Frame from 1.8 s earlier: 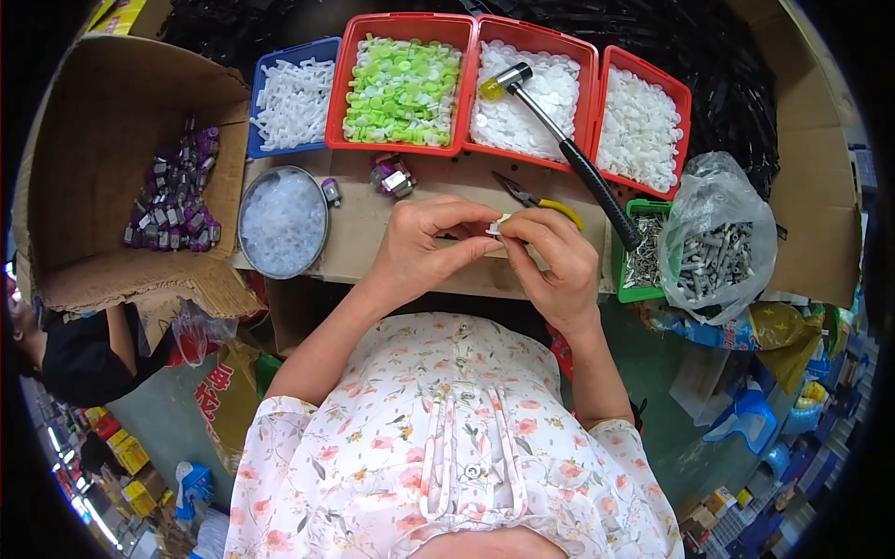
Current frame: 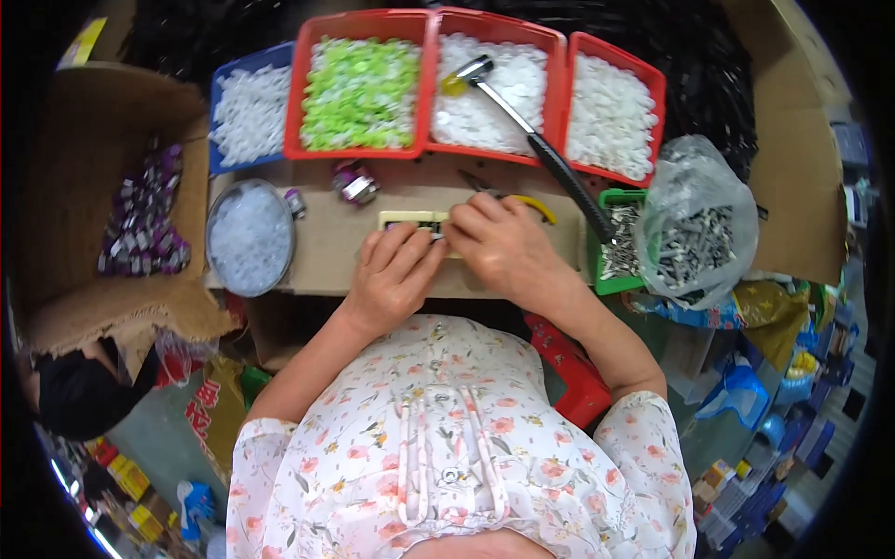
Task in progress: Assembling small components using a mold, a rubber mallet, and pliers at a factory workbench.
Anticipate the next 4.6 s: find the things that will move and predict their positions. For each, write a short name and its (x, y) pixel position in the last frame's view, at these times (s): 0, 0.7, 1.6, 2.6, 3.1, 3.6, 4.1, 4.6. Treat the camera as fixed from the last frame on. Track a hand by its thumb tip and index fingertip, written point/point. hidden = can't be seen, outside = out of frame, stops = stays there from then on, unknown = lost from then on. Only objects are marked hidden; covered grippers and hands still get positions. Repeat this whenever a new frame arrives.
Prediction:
white plastic shaft: hidden hidden hidden hidden (268, 82) (251, 87) (242, 181) hidden
left hand: (429, 267)/(443, 243) (443, 263)/(449, 244) (404, 232)/(408, 209) (291, 84)/(292, 71) (281, 76)/(277, 66) (233, 70)/(237, 67) (237, 188)/(238, 168) (255, 210)/(256, 201)
right hand: (466, 252)/(458, 231) (700, 106)/(702, 97) (678, 234)/(682, 228) (711, 229)/(714, 224) (715, 219)/(716, 213) (721, 219)/(723, 209) (698, 200)/(701, 189) (673, 194)/(678, 184)

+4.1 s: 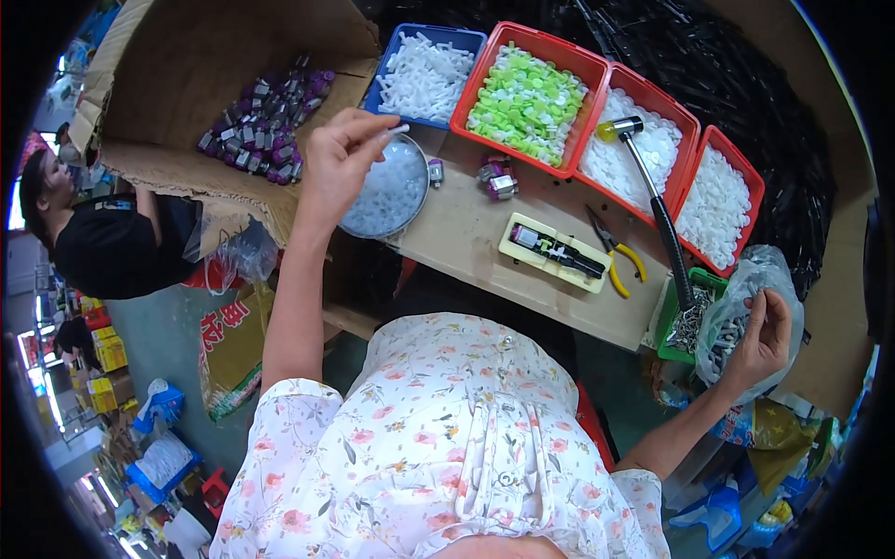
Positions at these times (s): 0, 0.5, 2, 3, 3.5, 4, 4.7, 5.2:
white plastic shaft: (396, 131) hidden (569, 245) (568, 252) (576, 254) (565, 253) stops
left hand: (389, 135)/(395, 118) (390, 164)/(395, 156) (551, 258)/(566, 224) (545, 257)/(554, 239) (543, 281)/(555, 257) stops
right hand: (761, 299)/(766, 290) (744, 286)/(751, 278) (585, 272)/(600, 256) (583, 288)/(600, 257) (593, 293)/(610, 269) (584, 291)/(600, 264) (595, 289)/(603, 269) (604, 289)/(604, 266)

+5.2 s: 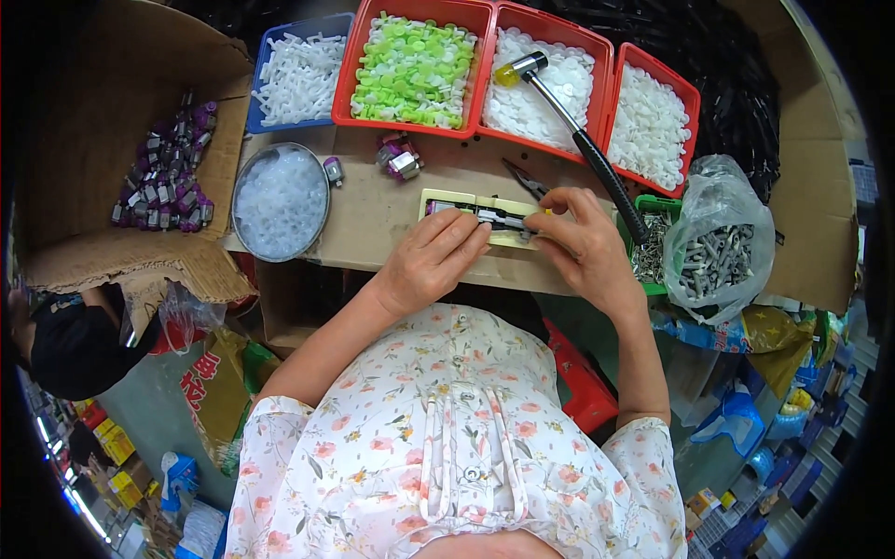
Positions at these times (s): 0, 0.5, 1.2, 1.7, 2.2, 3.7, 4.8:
rubber mallet with black handle: (578, 133) (578, 133) (578, 133) (578, 133) (578, 133) (578, 139) (598, 294)
black plastic housing cover: hidden hidden (647, 41) (505, 164) (488, 213) stops
left hand: (477, 248)/(485, 229) (470, 252)/(479, 236) (494, 171)/(504, 121) (511, 183)/(511, 137) (403, 189)/(392, 147) (475, 245)/(486, 219) (475, 242)/(490, 220)
right hand: (545, 243)/(537, 219) (676, 64)/(673, 53) (652, 48)/(655, 34) (545, 199)/(551, 144) (532, 232)/(534, 204) (582, 151)/(598, 124) (594, 291)/(600, 265)

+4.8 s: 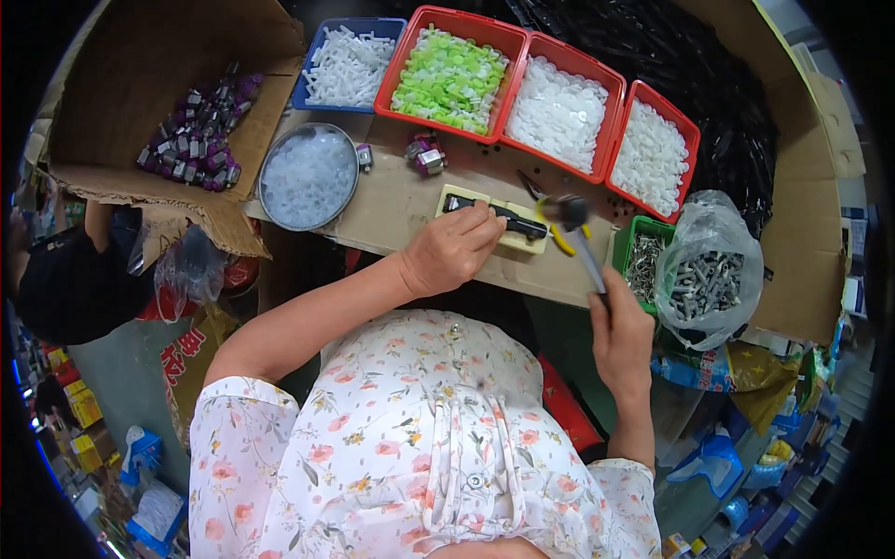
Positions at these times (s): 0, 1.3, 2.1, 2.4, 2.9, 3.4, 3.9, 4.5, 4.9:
rubber mallet with black handle: (598, 284) (564, 267) (592, 252) (589, 263) (572, 294) (620, 288) (596, 270) (579, 293) (637, 236)
left hand: (484, 242)/(501, 221) (482, 256)/(502, 230) (480, 256)/(494, 229) (469, 238)/(480, 216) (468, 234)/(483, 214) (477, 232)/(489, 214) (472, 229)/(486, 214) (471, 229)/(485, 215) (493, 229)/(502, 210)
right hand: (591, 296)/(598, 273) (579, 277)/(585, 249) (573, 267)/(576, 232) (575, 278)/(581, 242) (579, 308)/(581, 274) (604, 304)/(616, 271) (593, 280)/(604, 249) (583, 305)/(592, 275) (631, 262)/(644, 230)

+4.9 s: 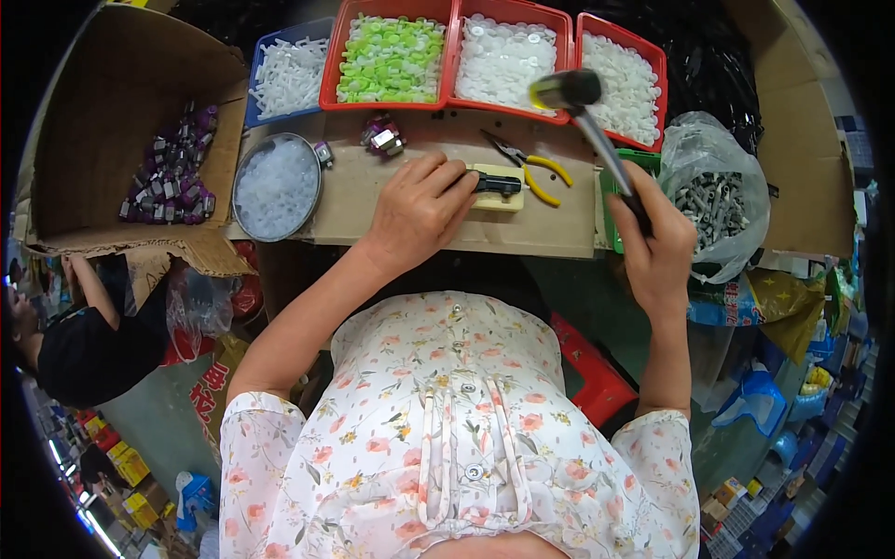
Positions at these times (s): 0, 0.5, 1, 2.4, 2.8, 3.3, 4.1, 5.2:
rubber mallet with black handle: (615, 170) (599, 150) (542, 95) stops
black housing half with purple motor: (478, 184) (482, 188) (425, 146) (365, 209) (360, 228) (373, 222) (423, 175) (423, 175)
black plastic housing cover: (480, 180) (483, 184) (428, 143) (367, 207) (362, 226) (376, 220) (423, 170) (423, 170)
grey plastic valve stem: hidden hidden hidden (354, 138) (363, 148) (377, 162) hidden hidden
left hand: (467, 197)/(469, 175) (474, 198)/(477, 176) (418, 120)/(431, 103) (337, 162)/(378, 159) (329, 184)/(372, 180) (369, 186)/(391, 183) (510, 226)/(510, 210) (480, 217)/(488, 212)
right hand: (617, 201)/(623, 163) (598, 168)/(605, 140) (539, 227)/(541, 215) (485, 285)/(485, 277) (464, 279)/(466, 276) (483, 283)/(482, 280) (541, 228)/(550, 211) (540, 208)/(540, 192)

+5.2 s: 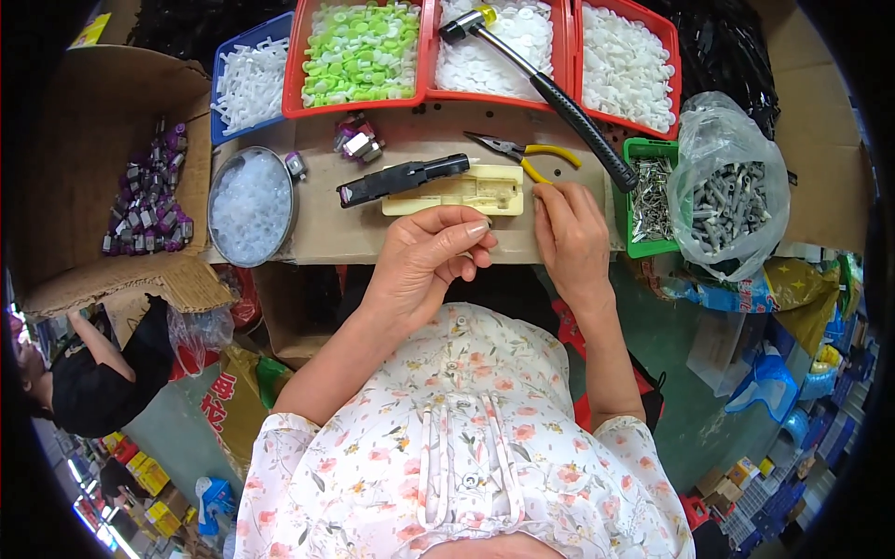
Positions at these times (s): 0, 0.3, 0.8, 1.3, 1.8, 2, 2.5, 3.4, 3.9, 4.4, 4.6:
black housing half with purple motor: (403, 183) (403, 183) (403, 183) (403, 183) (403, 183) (403, 183) (420, 174) (433, 214) (455, 231) (459, 252) (461, 250)
black plastic housing cover: (403, 177) (403, 177) (403, 177) (403, 177) (403, 177) (403, 177) (422, 168) (437, 210) (459, 229) (457, 250) (458, 246)
grey plastic valve stem: hidden hidden hidden hidden hidden hidden hidden (449, 137) (479, 151) (491, 182) (494, 181)
small grey nozzle cap: hidden hidden (503, 228) (505, 254) (513, 242) (510, 240) (514, 228) (492, 231) (512, 212) (501, 205) (500, 208)
tiny black rubber plug: hidden hidden hidden hidden (513, 243) (510, 240) (514, 227) (511, 217) (509, 211) hidden hidden
left hand: (472, 226)/(481, 219) (474, 225)/(484, 211) (480, 236)/(487, 209) (490, 262)/(498, 219) (493, 266)/(496, 223) (491, 258)/(498, 224) (417, 190)/(420, 149) (481, 213)/(471, 217) (455, 183)/(491, 196) (477, 214)/(493, 218) (474, 213)/(492, 211)
right hand: (542, 206)/(542, 188) (537, 204)/(533, 185) (508, 242)/(507, 217) (510, 258)/(503, 240) (521, 248)/(505, 230) (520, 244)/(502, 223) (528, 236)/(516, 210) (492, 245)/(491, 214) (514, 224)/(517, 207) stops

